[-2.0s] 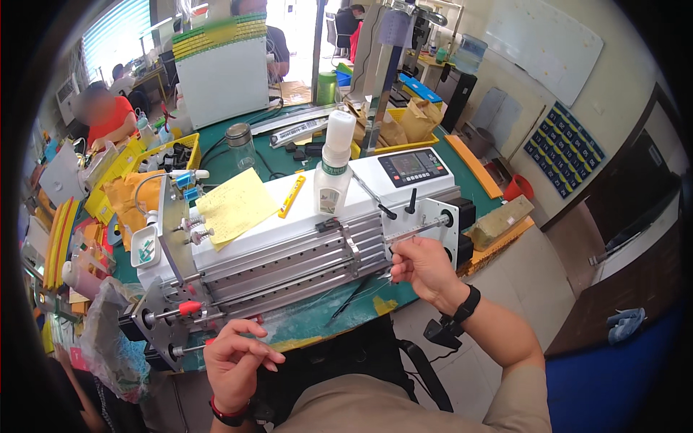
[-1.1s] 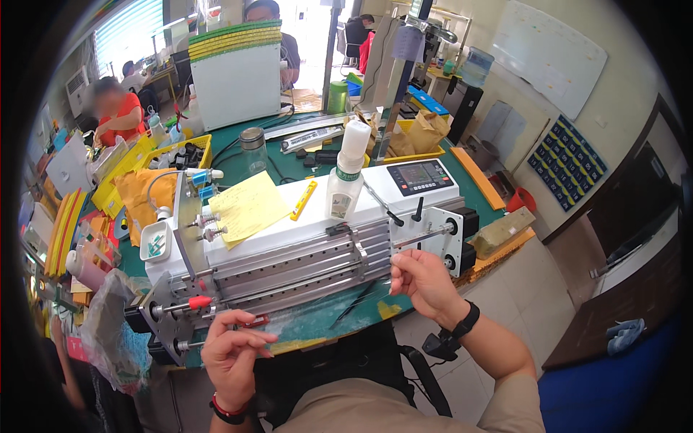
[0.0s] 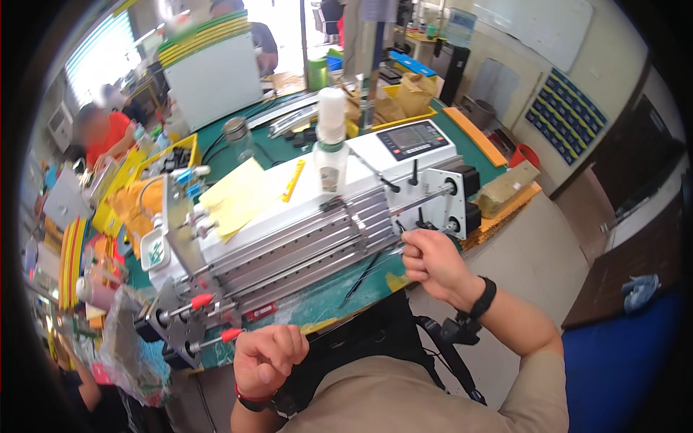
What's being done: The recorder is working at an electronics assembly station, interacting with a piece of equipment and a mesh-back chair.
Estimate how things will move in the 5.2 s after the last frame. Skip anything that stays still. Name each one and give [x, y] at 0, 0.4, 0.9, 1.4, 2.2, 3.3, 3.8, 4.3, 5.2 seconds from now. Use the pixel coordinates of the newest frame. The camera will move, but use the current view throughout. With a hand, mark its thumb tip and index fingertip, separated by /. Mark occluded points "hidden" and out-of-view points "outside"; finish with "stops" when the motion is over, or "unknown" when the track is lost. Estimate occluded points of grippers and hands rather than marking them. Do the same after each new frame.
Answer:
thin clear line: [352, 287] [302, 299] [240, 310] [220, 290] [233, 286] hidden hidden hidden hidden
left hand: [272, 374]/[284, 371] [267, 345]/[266, 349] [223, 297]/[209, 290] [215, 300]/[206, 292] [238, 299]/[225, 291] [253, 344]/[236, 339] [331, 375]/[326, 368] [329, 357]/[320, 358] [331, 354]/[322, 355]
right hand: [401, 236]/[412, 246] [392, 222]/[399, 231] [269, 299]/[266, 284] [231, 285]/[229, 278] [241, 294]/[245, 285] [327, 132]/[361, 87] [370, 364]/[374, 359] outside outside

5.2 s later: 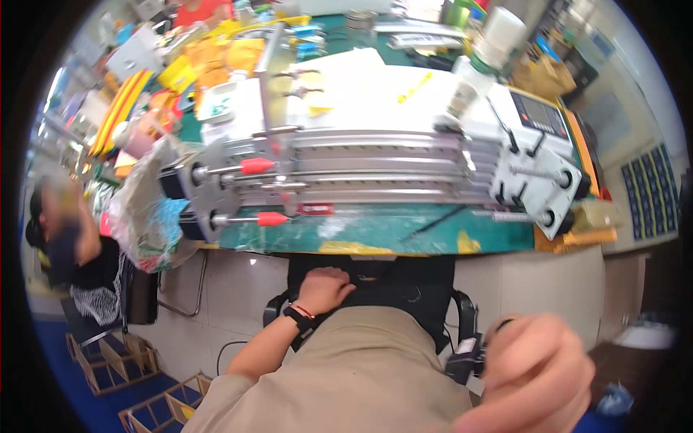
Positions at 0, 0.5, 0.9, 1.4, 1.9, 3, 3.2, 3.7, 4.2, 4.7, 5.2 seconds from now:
small white squeeze bottle: [499, 34] [499, 34] [603, 71] [313, 100] [310, 96] [320, 186] [317, 184] [342, 182] [475, 148] [507, 45] [507, 45]
slim black utility knife: [434, 223] [434, 223] [434, 223] [434, 223] [434, 223] [434, 223] [434, 223] [434, 223] [434, 223] [434, 223] [422, 230]
left hand: [355, 287]/[346, 284] [341, 299]/[336, 293] [294, 296]/[278, 286] [276, 181]/[269, 164] [261, 205]/[251, 196] [305, 260]/[298, 256] [315, 262]/[309, 258] [310, 260]/[305, 256] [293, 243]/[293, 240] [294, 214]/[294, 216] [274, 206]/[275, 202]
right hand: outside [497, 45]/[540, 34] [604, 59]/[586, 53] [285, 100]/[306, 85] [282, 95]/[303, 77] [292, 193]/[305, 171] [290, 191]/[304, 170] [311, 186]/[328, 166] [447, 140]/[468, 113] [517, 81]/[532, 85] [422, 226]/[425, 223]

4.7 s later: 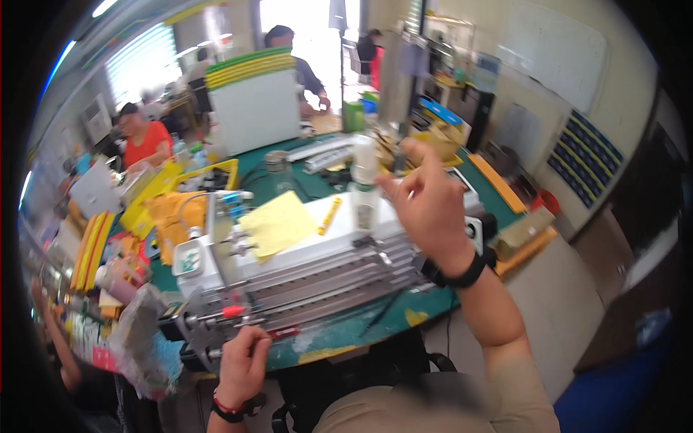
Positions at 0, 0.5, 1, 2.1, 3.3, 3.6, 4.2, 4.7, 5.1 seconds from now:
slim black utility knife: [381, 313] [369, 319] [374, 369] [314, 351] [335, 339] [331, 330] [310, 315] [301, 317] [296, 321]
left hand: [262, 342]/[263, 343] [246, 340]/[246, 337] [258, 357]/[267, 343] [266, 351]/[266, 346] [242, 338]/[251, 317] [242, 322]/[231, 303] [257, 343]/[254, 337] [261, 346]/[260, 337] [229, 314]/[231, 303]
right hand: [373, 190]/[390, 182] [368, 315]/[370, 313] [374, 377]/[356, 374] [298, 361]/[305, 349] [321, 347]/[323, 330] [307, 338]/[312, 321] [283, 324]/[292, 312] [279, 326]/[286, 312] [273, 328]/[280, 315]

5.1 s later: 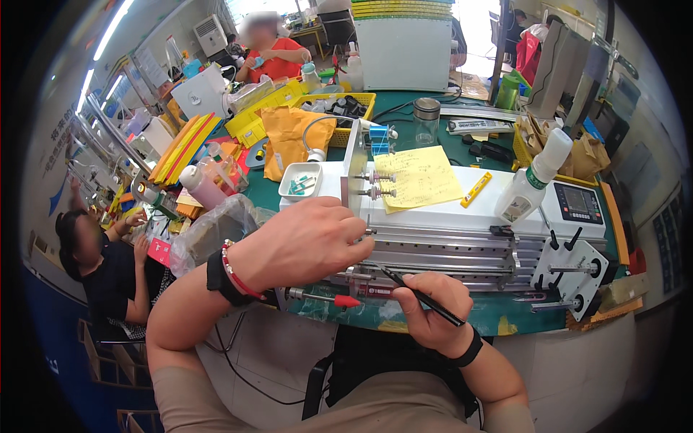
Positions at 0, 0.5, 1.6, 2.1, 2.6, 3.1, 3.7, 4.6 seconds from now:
slim black utility knife: [421, 296] [430, 304] [419, 295] [407, 296] [407, 339] [490, 311] stops
left hand: [345, 257]/[355, 246] [346, 298]/[344, 290] [350, 259]/[367, 253] [355, 259]/[362, 252] [357, 255]/[365, 251] [242, 230]/[233, 219] [224, 264]/[220, 255] [399, 359]/[397, 357]
right hand: [392, 293]/[407, 282] [402, 305]/[417, 292] [389, 291]/[404, 279] [379, 292]/[391, 282] [389, 331]/[401, 322] [554, 317]/[543, 313] [553, 296]/[548, 312] [556, 292]/[557, 294]

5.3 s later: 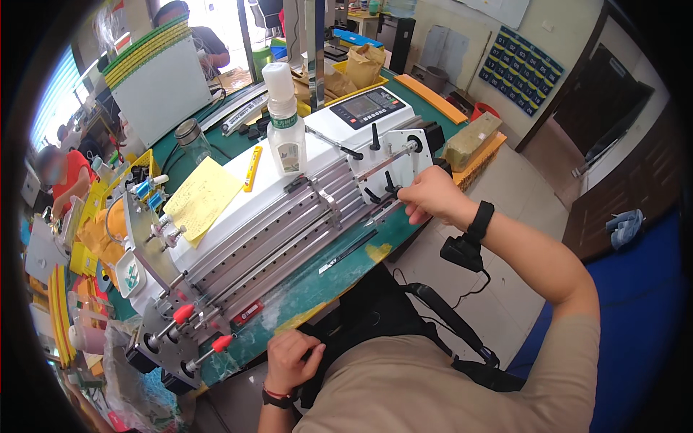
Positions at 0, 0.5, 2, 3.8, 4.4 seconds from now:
left hand: [321, 345]/[316, 346] [317, 334]/[311, 335] [263, 323]/[268, 306] [435, 250]/[439, 217] [432, 241]/[441, 196]
right hand: [400, 195]/[412, 208] [398, 194]/[403, 199] [361, 237]/[357, 241] [492, 164]/[494, 166] [486, 162]/[489, 162]

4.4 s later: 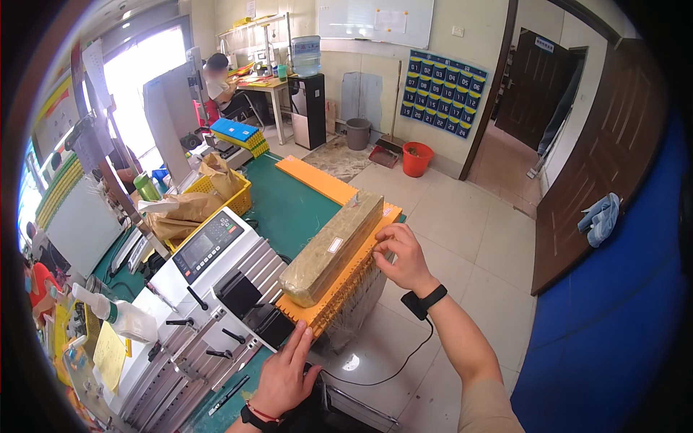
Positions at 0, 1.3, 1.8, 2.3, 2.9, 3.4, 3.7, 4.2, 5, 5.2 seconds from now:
thin clear line: hidden hidden outside [254, 397] [259, 405] outside outside outside outside outside
left hand: [318, 372]/[308, 330] [326, 395]/[318, 373] outside [240, 408]/[247, 398] [214, 414]/[228, 420] outside outside outside outside outside
right hand: [379, 253]/[383, 252] [371, 347]/[372, 343] outside [253, 374]/[259, 374] [275, 388]/[280, 391] [237, 383]/[240, 392] outside/[223, 432] outside [174, 430]/outside [177, 432]/outside

